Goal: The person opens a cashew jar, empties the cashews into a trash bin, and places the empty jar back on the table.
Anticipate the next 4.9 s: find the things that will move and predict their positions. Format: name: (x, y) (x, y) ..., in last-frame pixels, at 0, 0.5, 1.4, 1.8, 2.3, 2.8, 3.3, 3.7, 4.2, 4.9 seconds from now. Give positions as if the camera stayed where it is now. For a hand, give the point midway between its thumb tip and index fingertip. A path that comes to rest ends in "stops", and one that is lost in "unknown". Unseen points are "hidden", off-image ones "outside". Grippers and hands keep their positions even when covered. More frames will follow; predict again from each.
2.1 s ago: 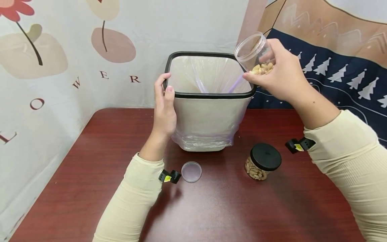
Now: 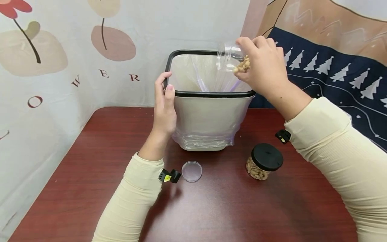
clear plastic jar: (236, 58) (233, 59) (230, 63) (230, 63) (229, 64) stops
loose cashews: (243, 65) (240, 66) (238, 68) (237, 69) (232, 69) (230, 71) stops
right hand: (232, 56) (230, 57) (227, 59) (227, 60) stops

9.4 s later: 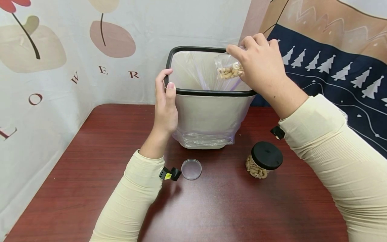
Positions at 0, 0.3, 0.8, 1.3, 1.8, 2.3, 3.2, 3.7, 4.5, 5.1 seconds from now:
loose cashews: (230, 72) (230, 72) (231, 72) (230, 72) (231, 71) (227, 75) (229, 73) (230, 73) (230, 74) (219, 84)
right hand: (231, 61) (232, 61) (232, 60) (232, 59) (232, 56) (232, 54) (232, 49) (233, 49) (232, 50) (230, 53)

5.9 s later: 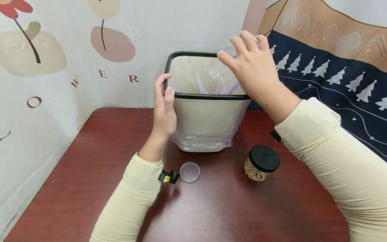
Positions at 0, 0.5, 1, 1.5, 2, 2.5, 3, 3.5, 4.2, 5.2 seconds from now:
clear plastic jar: (223, 70) (225, 69) (228, 67) (230, 65) (233, 59) (247, 52) (256, 55) (270, 68) (275, 87) (269, 106)
right hand: (228, 55) (228, 54) (227, 61) (229, 59) (232, 58) (242, 53) (249, 57) (259, 69) (261, 85) (256, 103)

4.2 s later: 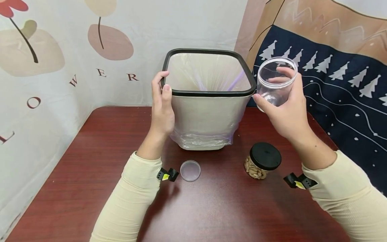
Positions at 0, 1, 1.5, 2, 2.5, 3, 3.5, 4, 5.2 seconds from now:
clear plastic jar: (276, 83) (270, 103) (260, 113) (254, 118) (251, 123) (248, 126) (243, 131) (237, 137) (216, 155)
right hand: (262, 81) (257, 100) (247, 111) (243, 114) (239, 120) (236, 124) (231, 129) (226, 135) (207, 152)

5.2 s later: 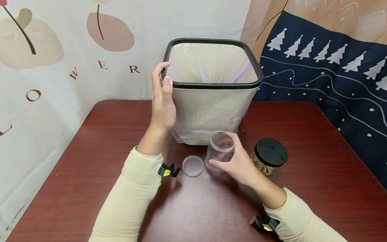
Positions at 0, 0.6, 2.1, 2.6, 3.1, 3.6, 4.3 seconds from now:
left hand: (163, 70) (164, 69) (174, 90) (204, 132) (213, 152) (213, 156) (214, 159)
right hand: (210, 148) (208, 151) (215, 144) (218, 142) (226, 140) (246, 140) (260, 151)

